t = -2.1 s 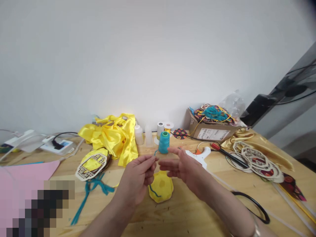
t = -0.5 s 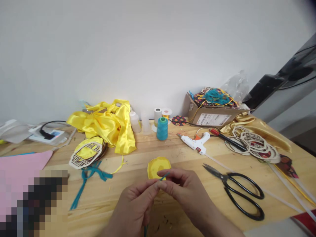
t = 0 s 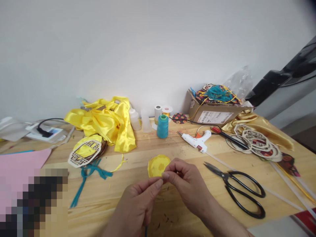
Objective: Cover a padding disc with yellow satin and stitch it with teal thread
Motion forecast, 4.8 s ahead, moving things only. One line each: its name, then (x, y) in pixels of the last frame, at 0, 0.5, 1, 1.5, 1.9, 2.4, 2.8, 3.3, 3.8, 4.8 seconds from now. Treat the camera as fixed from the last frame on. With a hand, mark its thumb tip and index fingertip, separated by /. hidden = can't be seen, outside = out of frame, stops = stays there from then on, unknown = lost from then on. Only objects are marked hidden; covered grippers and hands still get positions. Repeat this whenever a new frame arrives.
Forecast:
black scissors: (233, 183) (231, 181) (205, 202) (192, 202) (187, 198) (188, 197) (224, 192) (220, 200) (202, 231) (232, 177)
thin teal fabric strip: (160, 180) (150, 204) (150, 207) (150, 208) (151, 207) (151, 207) (151, 206) (152, 205) (152, 207) (143, 234)
left hand: (162, 176)/(166, 190) (158, 176)/(160, 183) (158, 176)/(159, 180) (158, 179)/(159, 176) (159, 180)/(161, 180) (158, 180)/(161, 179) (149, 172)/(153, 175) (146, 171)/(149, 174) (146, 173)/(148, 178) (162, 187)/(166, 202)
right hand: (162, 171)/(164, 180) (235, 185)/(229, 175) (211, 221)/(205, 205) (194, 225)/(195, 219) (177, 218)/(188, 214) (184, 212)/(187, 220) (229, 198)/(229, 199) (235, 207)/(228, 208) outside (163, 185)/(163, 189)

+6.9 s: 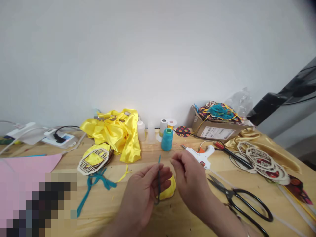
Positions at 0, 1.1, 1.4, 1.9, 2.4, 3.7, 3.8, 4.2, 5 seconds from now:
thin teal fabric strip: (159, 183) (156, 160) (163, 164) (167, 165) (168, 166) (173, 198) (171, 193) (170, 201) (163, 213)
left hand: (162, 164)/(164, 168) (159, 164)/(161, 166) (164, 167)/(167, 170) (166, 170)/(170, 174) (167, 171)/(169, 182) (172, 183)/(178, 192) (171, 181)/(175, 190) (173, 181)/(175, 183) (169, 173)/(171, 181)
right hand: (175, 159)/(173, 166) (165, 178)/(161, 174) (163, 170)/(160, 167) (164, 170)/(162, 169) (166, 168)/(165, 173) outside outside outside (176, 165)/(179, 166)

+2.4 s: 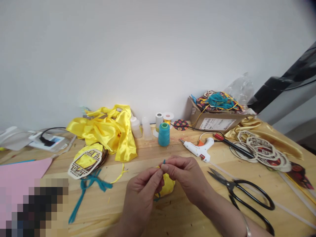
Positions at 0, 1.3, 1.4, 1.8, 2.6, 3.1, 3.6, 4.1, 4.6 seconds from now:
thin teal fabric strip: (164, 164) (170, 199) (168, 193) (167, 201) (159, 216) (153, 220) (152, 222) (151, 220) (161, 215)
left hand: (163, 170)/(166, 181) (168, 182)/(175, 192) (167, 180)/(172, 190) (170, 179)/(173, 181) (164, 172)/(168, 180) (159, 173)/(164, 177) (152, 172)/(158, 179) (133, 166)/(159, 169) (142, 171)/(163, 170)
right hand: (161, 167)/(161, 172) outside outside outside (172, 163)/(176, 163) (163, 130)/(169, 128) (179, 72)/(177, 75) (162, 185)/(164, 197) (154, 186)/(156, 191)

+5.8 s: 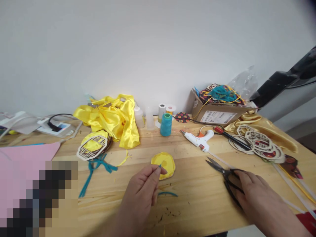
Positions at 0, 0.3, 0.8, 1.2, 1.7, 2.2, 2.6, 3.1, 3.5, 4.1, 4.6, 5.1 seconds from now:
black scissors: (230, 179) (215, 185) (193, 193) (187, 189) (193, 191) (229, 187) stops
thin teal fabric strip: (162, 193) (161, 193) (161, 193) (163, 193) (160, 193) (154, 180) (163, 182) (172, 180) (177, 217) (178, 200) (160, 194) (160, 192)
left hand: (161, 167)/(165, 172) (160, 168)/(166, 172) (163, 171)/(168, 176) (167, 174)/(175, 175) (163, 171)/(168, 174) (141, 156)/(161, 157) (149, 162)/(165, 159) (173, 187)/(177, 196) (139, 180)/(149, 164) (180, 209)/(184, 219) (156, 175)/(159, 180) (155, 177)/(157, 180)
right hand: (236, 184)/(234, 174) (218, 193)/(219, 179) (188, 209)/(199, 208) (175, 200)/(191, 201) (190, 204)/(200, 206) (233, 191)/(233, 191) (164, 182)/(161, 171) (178, 165)/(182, 171) (193, 219)/(199, 230) (176, 194)/(180, 207) (178, 159)/(175, 162) (179, 154)/(177, 159)

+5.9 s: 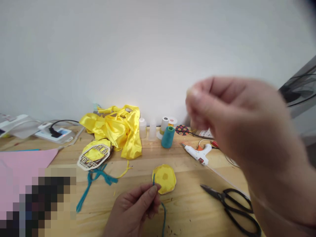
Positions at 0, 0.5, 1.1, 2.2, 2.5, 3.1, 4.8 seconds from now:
thin teal fabric strip: (163, 206) (166, 202) (169, 202) (172, 206) (173, 207) (179, 184) (162, 221)
left hand: (162, 186)/(161, 189) (166, 183)/(168, 180) (171, 181)/(172, 178) (174, 185)/(177, 201) (174, 186)/(175, 201) (175, 192)/(181, 196) (169, 181)/(171, 186)
right hand: (188, 93)/(190, 114) (172, 187)/(168, 194) (171, 192)/(168, 198) (172, 180)/(172, 188) (173, 186)/(170, 184) (188, 167)/(187, 174) (174, 233)/(168, 225)

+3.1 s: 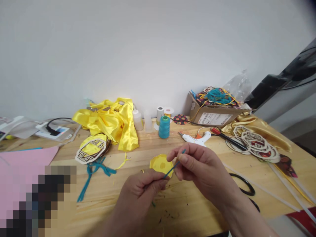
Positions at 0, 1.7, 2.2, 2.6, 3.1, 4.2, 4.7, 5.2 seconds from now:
black scissors: (243, 188) (243, 188) (243, 188) (243, 188) (243, 188) (243, 188) (216, 194) (191, 199)
thin teal fabric strip: (169, 172) (154, 207) (157, 207) (156, 210) (155, 209) (128, 188) (138, 211) (144, 215)
left hand: (167, 181)/(173, 184) (161, 171)/(164, 175) (164, 175)/(161, 192) (162, 172)/(161, 182) (163, 169)/(164, 175) (129, 166)/(127, 174) (147, 168)/(150, 171) (153, 173)/(157, 176)
right hand: (176, 155)/(175, 163) (166, 218)/(161, 210) (158, 175)/(157, 180) (159, 170)/(159, 174) (171, 133)/(175, 138) (195, 142)/(198, 138) unknown

